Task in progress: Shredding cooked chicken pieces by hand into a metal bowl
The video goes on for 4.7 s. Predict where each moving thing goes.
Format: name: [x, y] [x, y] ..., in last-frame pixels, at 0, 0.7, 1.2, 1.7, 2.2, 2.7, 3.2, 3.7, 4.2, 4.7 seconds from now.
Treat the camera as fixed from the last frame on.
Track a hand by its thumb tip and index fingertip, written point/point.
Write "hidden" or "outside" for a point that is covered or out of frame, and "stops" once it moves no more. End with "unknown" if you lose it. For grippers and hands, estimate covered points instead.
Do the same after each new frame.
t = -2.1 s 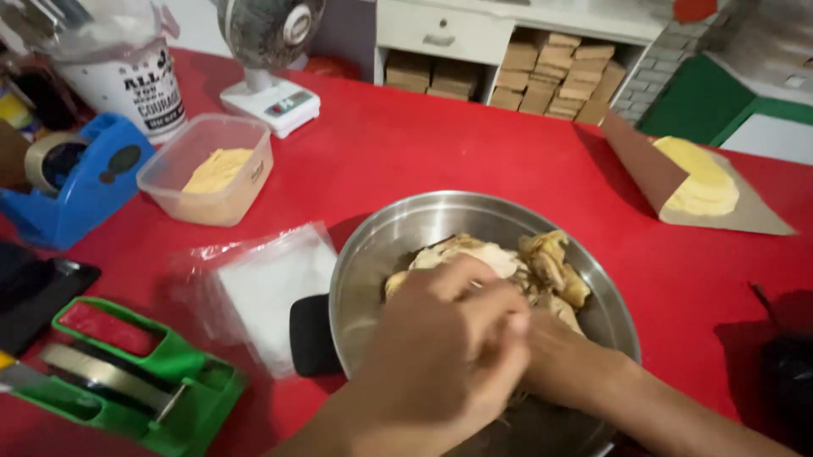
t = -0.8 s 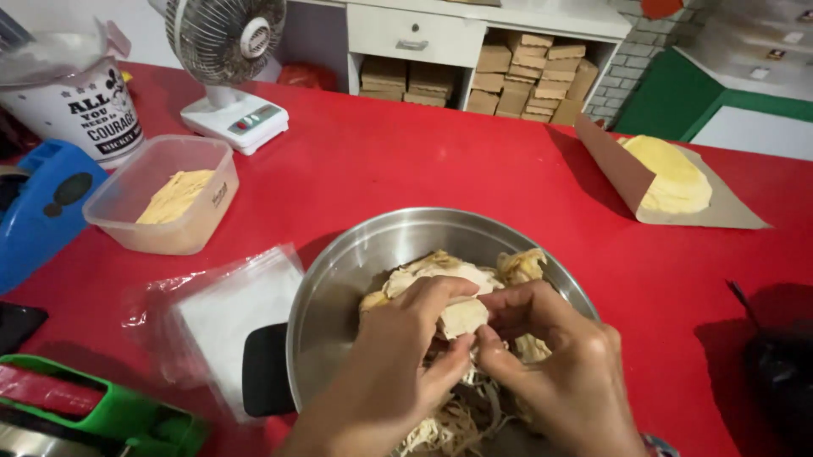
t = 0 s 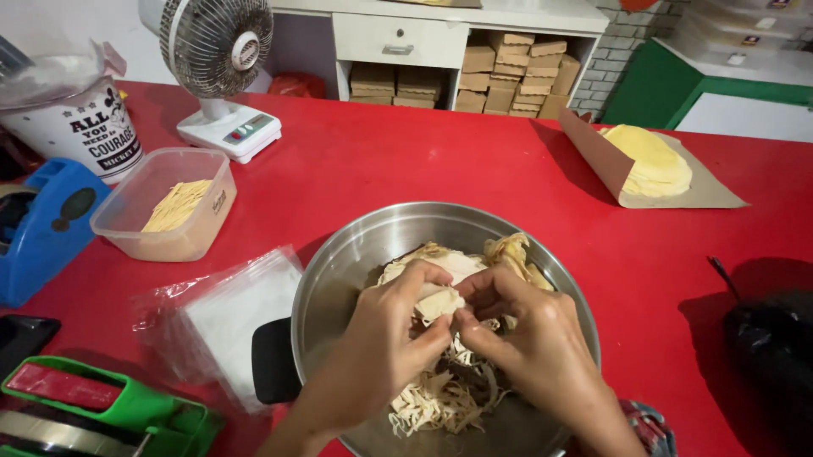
small chunk of white chicken meat: [440, 305] [439, 304] [438, 305] [451, 308] [444, 306] [435, 301] [435, 311] [421, 282] [421, 274] [429, 287]
left hand: [447, 319]/[451, 291] [452, 324]/[448, 292] [444, 323]/[451, 290] [448, 332]/[449, 299] [448, 325]/[449, 297] [435, 317]/[443, 288] [437, 336]/[438, 304] [430, 303]/[429, 278] [426, 291]/[427, 269] [431, 305]/[436, 279]
right hand: [459, 318]/[461, 300] [469, 303]/[469, 296] [493, 287]/[492, 274] [478, 307]/[488, 289] [466, 321]/[470, 305] [473, 295]/[467, 288] [487, 304]/[490, 283] [448, 298]/[447, 279] [465, 256]/[459, 256] [478, 268]/[484, 255]

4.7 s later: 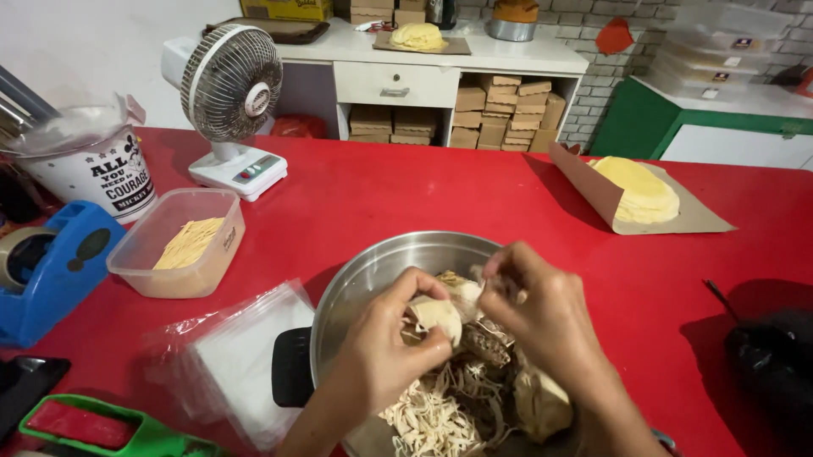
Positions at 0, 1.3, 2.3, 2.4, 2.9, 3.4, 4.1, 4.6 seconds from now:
small chunk of white chicken meat: [436, 317] [422, 310] [437, 301] [437, 304] [437, 308] [415, 307] [428, 311] [428, 295]
left hand: [440, 335]/[443, 310] [429, 333]/[429, 304] [437, 316]/[433, 316] [436, 317]/[434, 317] [434, 313]/[427, 324] [412, 311]/[420, 269] [423, 334]/[428, 300] [444, 307]/[441, 297]
right hand: [482, 298]/[487, 285] [448, 324]/[450, 308] [446, 313]/[446, 295] [449, 308]/[454, 292] [459, 307]/[462, 293] [421, 334]/[435, 315] [446, 314]/[452, 310] [447, 303]/[441, 302]

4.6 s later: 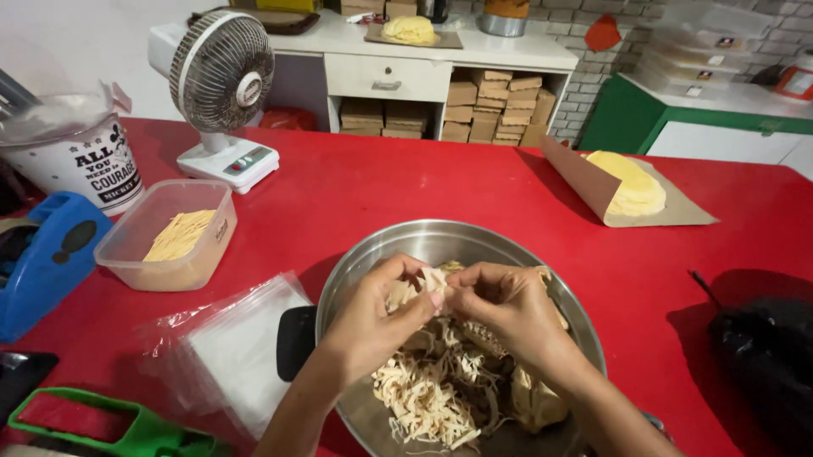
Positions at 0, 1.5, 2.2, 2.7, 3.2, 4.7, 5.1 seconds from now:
small chunk of white chicken meat: [426, 286] [416, 301] [432, 307] [428, 315] [418, 304] [430, 312] [435, 302]
left hand: [442, 297]/[439, 288] [438, 308]/[431, 312] [440, 312]/[430, 322] [439, 320]/[432, 327] [431, 310]/[442, 300] [442, 303]/[430, 314] [442, 302]/[433, 313]
right hand: [444, 293]/[438, 292] [471, 276]/[470, 280] [475, 278]/[467, 276] [468, 293]/[472, 278] [462, 289]/[453, 276] [484, 283]/[478, 260] [511, 253]/[492, 244]

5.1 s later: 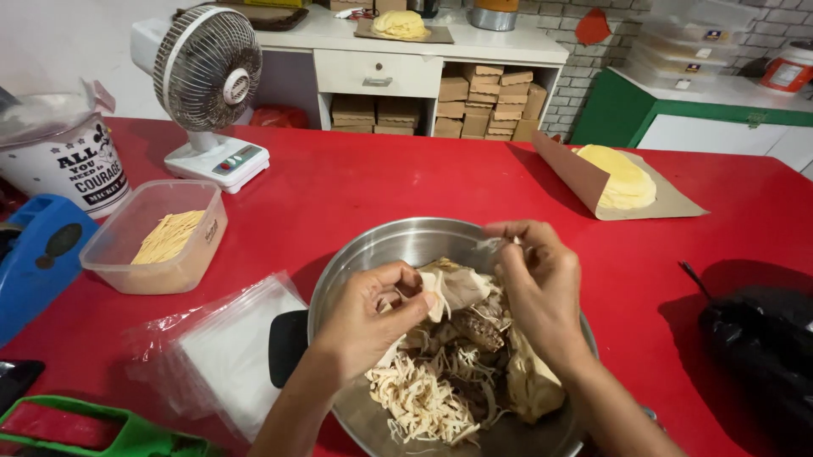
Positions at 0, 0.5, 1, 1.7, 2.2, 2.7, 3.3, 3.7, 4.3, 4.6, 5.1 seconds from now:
small chunk of white chicken meat: [428, 297] [426, 294] [428, 288] [430, 281] [433, 288] [429, 299] [427, 291] [418, 284] [421, 293] [429, 288] [387, 326]
left hand: [435, 298]/[425, 309] [431, 300]/[419, 308] [428, 292]/[426, 311] [434, 292]/[427, 295] [440, 299]/[434, 294] [437, 299]/[434, 308] [427, 303]/[408, 317] [422, 293]/[417, 294] [438, 300]/[424, 313] [438, 304]/[440, 314] [412, 263]/[414, 262]
right hand: [504, 247]/[485, 238] [442, 290]/[448, 296] [435, 293]/[437, 285] [436, 293]/[453, 276] [457, 280]/[449, 264] [481, 261]/[476, 251] [460, 285]/[462, 275] [497, 241]/[491, 233] [456, 274]/[460, 274] [446, 285]/[438, 279] [444, 319]/[419, 306]

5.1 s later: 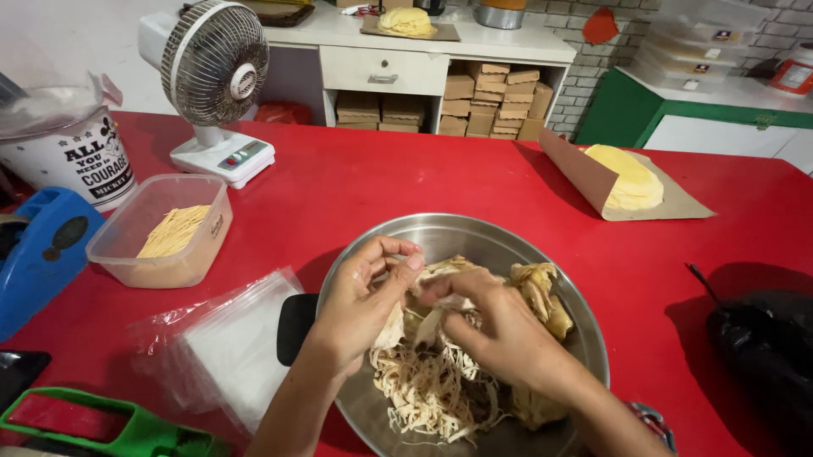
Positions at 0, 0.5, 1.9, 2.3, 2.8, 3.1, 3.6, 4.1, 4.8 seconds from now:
small chunk of white chicken meat: [393, 322] [397, 324] [434, 292] [437, 280] [447, 280] [439, 277] [442, 290] [439, 272] [450, 277]
left hand: [419, 260]/[420, 258] [410, 256]/[413, 267] [443, 300]/[435, 304] [444, 291]/[443, 296] [443, 292]/[447, 292] [435, 286]/[436, 286] [446, 299]/[443, 302] [437, 285]/[436, 284] [449, 293]/[449, 290]
right hand: [450, 316]/[424, 303] [405, 356]/[411, 353] [450, 292]/[453, 279] [453, 283]/[453, 271] [464, 268]/[474, 258] [446, 283]/[459, 273] [476, 266]/[494, 256] [441, 282]/[469, 269] [472, 259]/[466, 256]

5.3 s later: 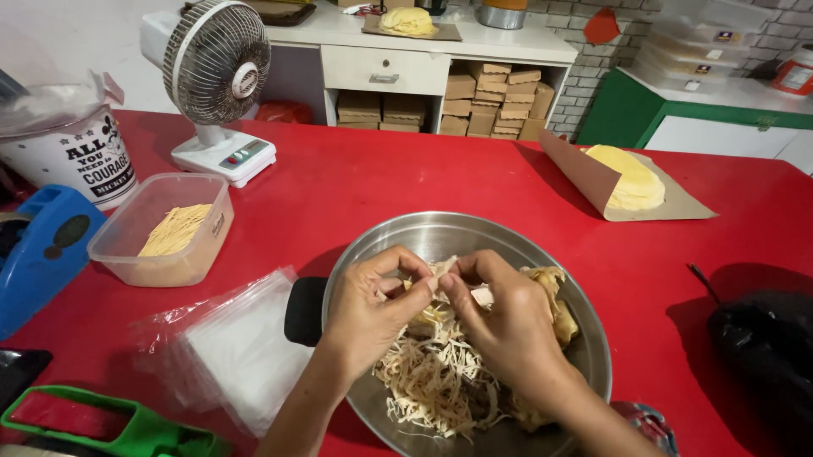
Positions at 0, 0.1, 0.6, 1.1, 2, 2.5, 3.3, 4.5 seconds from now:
small chunk of white chicken meat: [437, 273] [436, 277] [435, 287] [423, 289] [392, 332] [389, 321] [386, 317] [383, 313]
large pale chicken breast piece: [465, 282] [465, 282] [465, 282] [465, 282] [445, 282] [452, 241] [450, 269] [450, 269]
left hand: [438, 284]/[433, 288] [434, 287]/[431, 288] [446, 309]/[437, 315] [422, 272]/[422, 261] [415, 268]/[415, 252] [410, 262]/[409, 247] [405, 260]/[406, 245] [391, 251]/[393, 237]
right hand: [447, 279]/[454, 278] [458, 269]/[463, 266] [454, 283]/[448, 281] [435, 327]/[436, 319] [464, 322]/[452, 265] [473, 277]/[476, 233] [425, 309]/[434, 307] [417, 301]/[428, 288]

